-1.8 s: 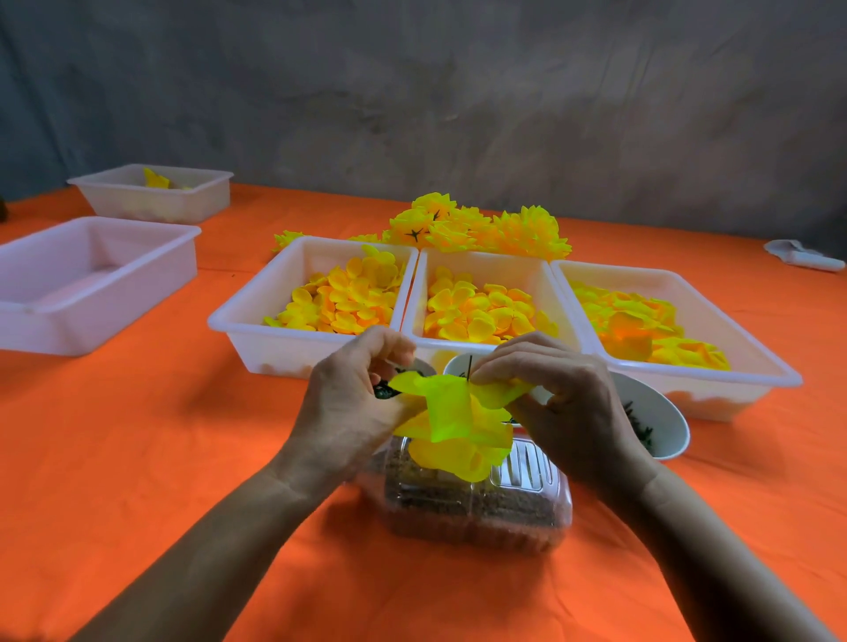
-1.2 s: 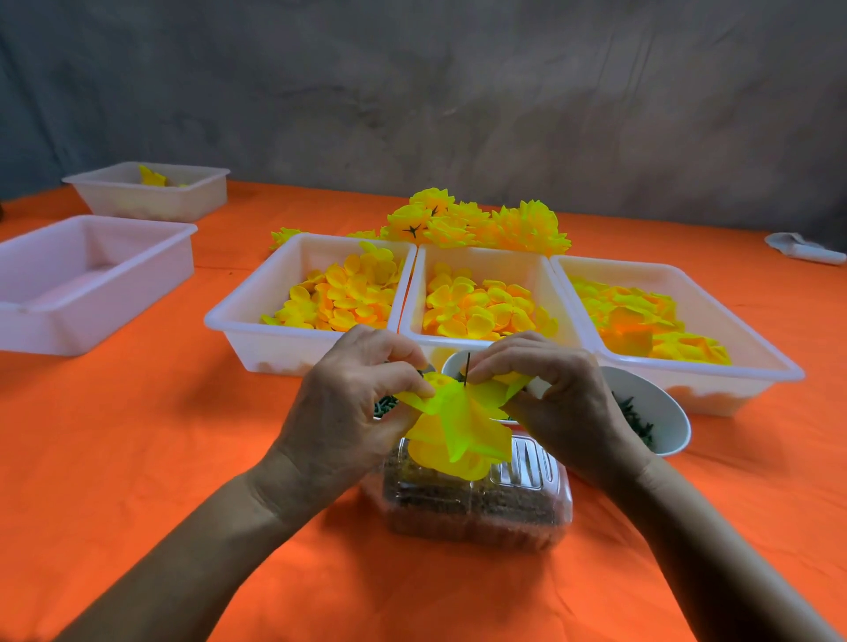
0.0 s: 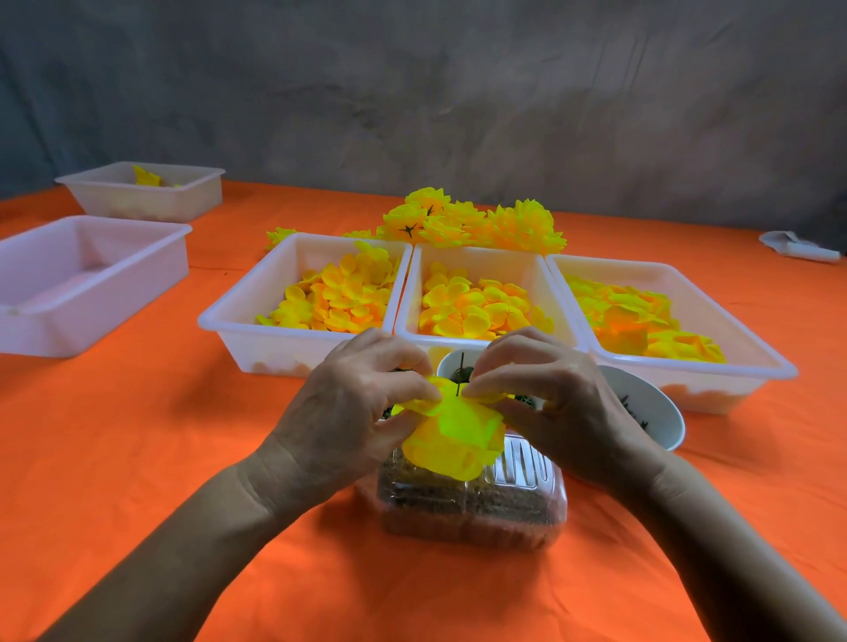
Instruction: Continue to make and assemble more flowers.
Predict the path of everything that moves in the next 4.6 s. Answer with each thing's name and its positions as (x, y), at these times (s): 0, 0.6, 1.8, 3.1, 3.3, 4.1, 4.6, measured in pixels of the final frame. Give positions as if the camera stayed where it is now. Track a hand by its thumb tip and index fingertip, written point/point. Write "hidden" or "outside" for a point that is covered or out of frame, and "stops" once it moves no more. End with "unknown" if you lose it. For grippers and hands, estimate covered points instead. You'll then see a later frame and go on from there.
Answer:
yellow fabric petal layer: (458, 408) (449, 417) (446, 432) (458, 432) stops
yellow fabric petal layer: hidden hidden hidden hidden hidden (634, 249) (552, 269)
left hand: (418, 412)/(432, 402) (421, 398)/(429, 396) (468, 407)/(477, 389) (465, 408)/(467, 407) (463, 408)/(467, 409) (464, 409)/(466, 412) (473, 406)/(470, 410)
right hand: (474, 396)/(465, 395) (466, 402)/(463, 408) (474, 423)/(468, 437) (595, 337)/(586, 335) (607, 335)/(599, 339) (645, 264)/(661, 255) (557, 285)/(572, 291)

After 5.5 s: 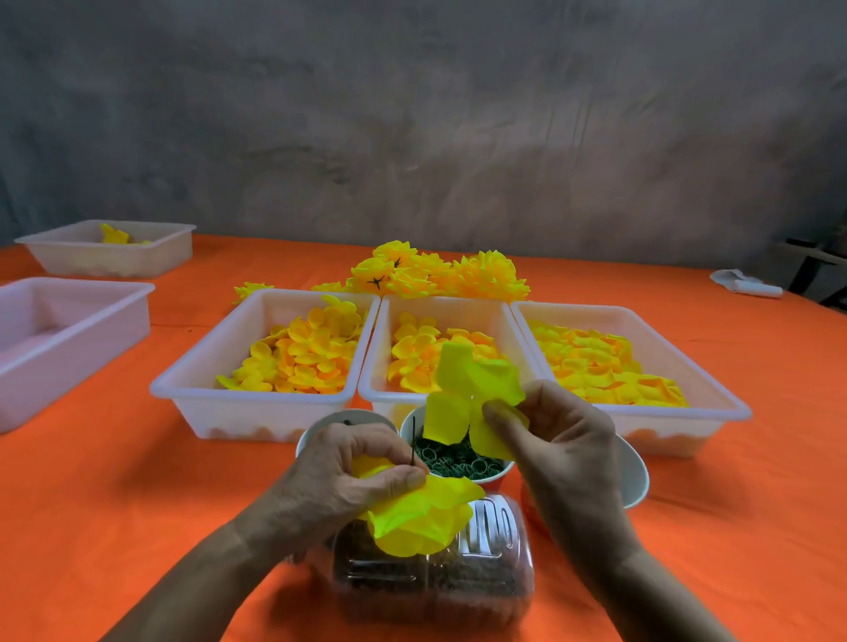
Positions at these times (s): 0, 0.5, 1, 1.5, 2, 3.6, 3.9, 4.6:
yellow fabric petal layer: (474, 397) (417, 445) (443, 427) (462, 405) (437, 412) (405, 440) (404, 427) (401, 431)
left hand: (424, 474)/(423, 474) (421, 468)/(425, 462) (418, 471)/(419, 471) (429, 475)/(425, 482) (431, 475)/(425, 475) (422, 476)/(426, 445) (425, 461)/(436, 432) (426, 465)/(430, 442)
right hand: (481, 406)/(491, 420) (453, 457)/(448, 447) (477, 445)/(464, 441) (488, 420)/(485, 432) (435, 439)/(418, 425) (428, 429)/(417, 416) (436, 416)/(424, 422) (431, 422)/(416, 421)

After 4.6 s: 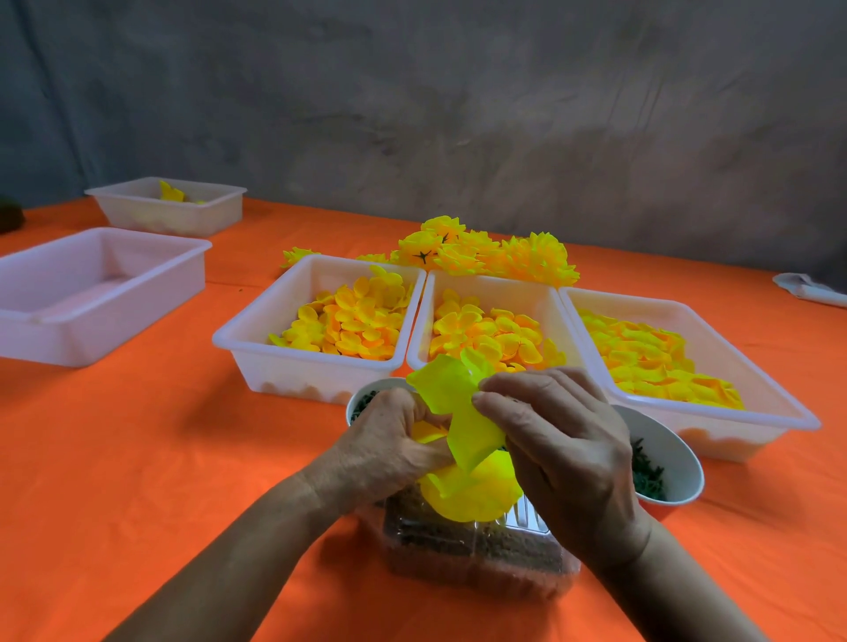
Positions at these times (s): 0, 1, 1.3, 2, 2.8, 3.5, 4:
yellow fabric petal layer: (466, 400) (466, 404) (467, 403) (479, 375) (473, 386) (468, 405) (458, 407)
left hand: (481, 437)/(484, 416) (473, 444)/(472, 434) (475, 444)/(469, 432) (484, 441)/(479, 439) (481, 440)/(476, 444) (488, 441)/(474, 424) (483, 443)/(484, 410)
right hand: (498, 394)/(481, 392) (505, 393)/(491, 395) (502, 389)/(487, 393) (493, 390)/(474, 370) (481, 390)/(477, 372) (507, 400)/(480, 388) (491, 397)/(477, 399)

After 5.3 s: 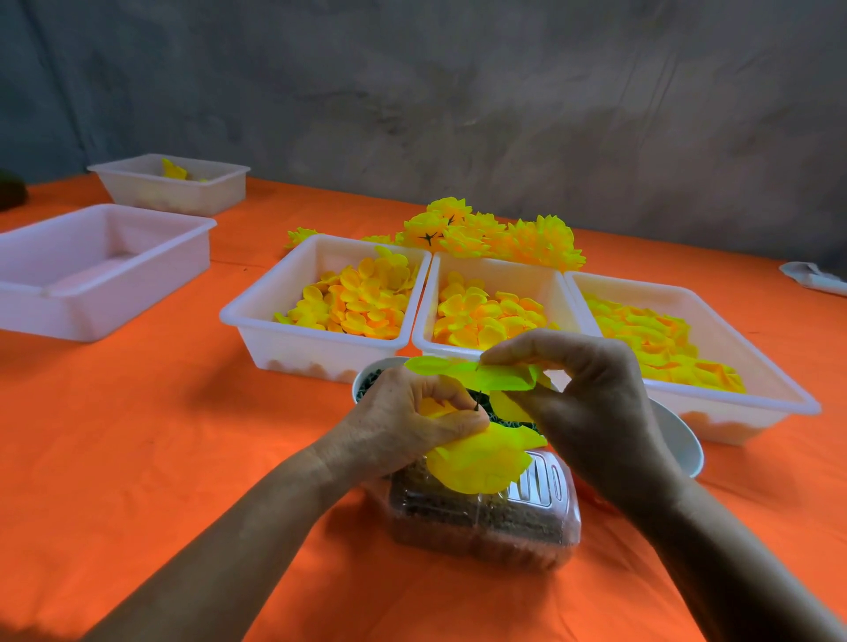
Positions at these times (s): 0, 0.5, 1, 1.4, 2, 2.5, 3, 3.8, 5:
yellow fabric petal layer: (476, 377) (468, 387) (479, 377) (491, 355) (494, 354) (486, 358) (474, 392) (462, 382) (486, 381)
left hand: (491, 418)/(483, 411) (480, 424)/(479, 394) (487, 419)/(480, 411) (491, 419)/(482, 416) (489, 414)/(480, 411) (490, 413)/(478, 418) (476, 421)/(473, 413) (432, 382)/(460, 319) (441, 340)/(441, 355)
right hand: (490, 379)/(477, 362) (502, 362)/(494, 367) (494, 378)/(482, 370) (494, 373)/(485, 343) (497, 374)/(483, 347) (484, 367)/(489, 355) (504, 365)/(491, 378) (504, 371)/(498, 376) (548, 351)/(522, 369)

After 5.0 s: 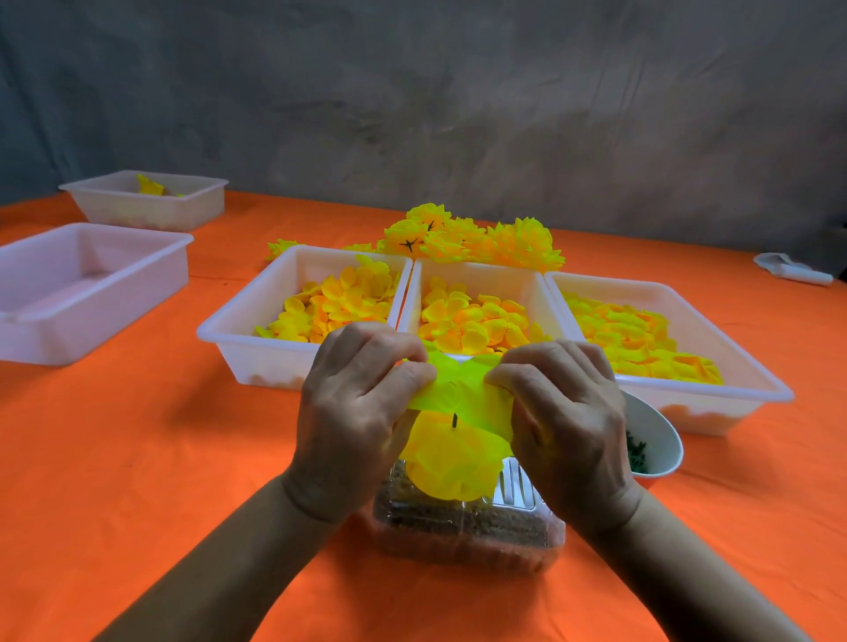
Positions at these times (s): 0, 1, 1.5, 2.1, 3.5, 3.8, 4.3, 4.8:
yellow fabric petal layer: (462, 387) (472, 317) (475, 310) (467, 323) (464, 363) (463, 388) (457, 400) (461, 400)
left hand: (415, 348)/(417, 363) (468, 304)/(459, 305) (472, 314)/(470, 308) (460, 330)/(456, 320) (468, 378)/(458, 369) (453, 377)/(444, 379) (440, 380)/(436, 377) (435, 386)/(427, 378)
right hand: (521, 354)/(498, 373) (486, 315)/(486, 319) (479, 306)/(462, 306) (479, 343)/(460, 334) (463, 382)/(465, 378) (466, 377)/(476, 379) (469, 379)/(471, 386) (486, 397)/(481, 384)

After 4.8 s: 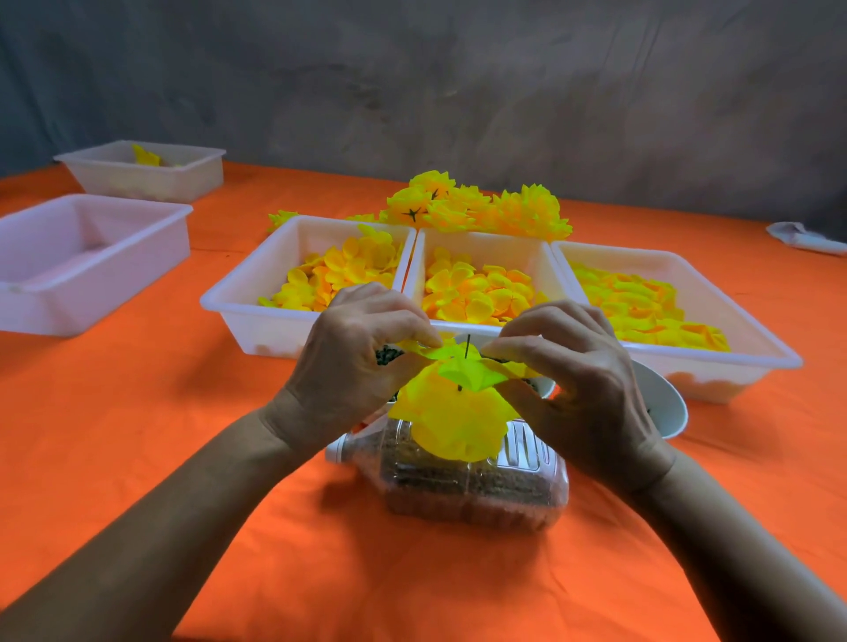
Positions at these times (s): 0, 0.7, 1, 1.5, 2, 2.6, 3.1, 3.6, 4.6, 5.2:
yellow fabric petal layer: (457, 413) (457, 413) (457, 413) (457, 413) (457, 413) (457, 413) (457, 413) (466, 429) (485, 438) (482, 432)
yellow fabric petal layer: (466, 364) (468, 379) (465, 386) (459, 396) (460, 397) (458, 392) (460, 404) stops
left hand: (439, 350)/(432, 343) (434, 362)/(438, 369) (448, 379)/(442, 373) (441, 373)/(441, 373) (434, 381)/(439, 378) (436, 365)/(452, 359) (464, 386)/(461, 380) (471, 384)/(464, 379) (476, 393)/(465, 396) (476, 389)/(463, 392)
right hand: (491, 359)/(486, 347) (499, 364)/(483, 358) (500, 373)/(483, 369) (500, 380)/(479, 389) (503, 380)/(480, 391) (507, 351)/(472, 345) (456, 384)/(457, 380) (463, 395)/(462, 389) (601, 406)/(611, 409) (608, 386)/(607, 395)

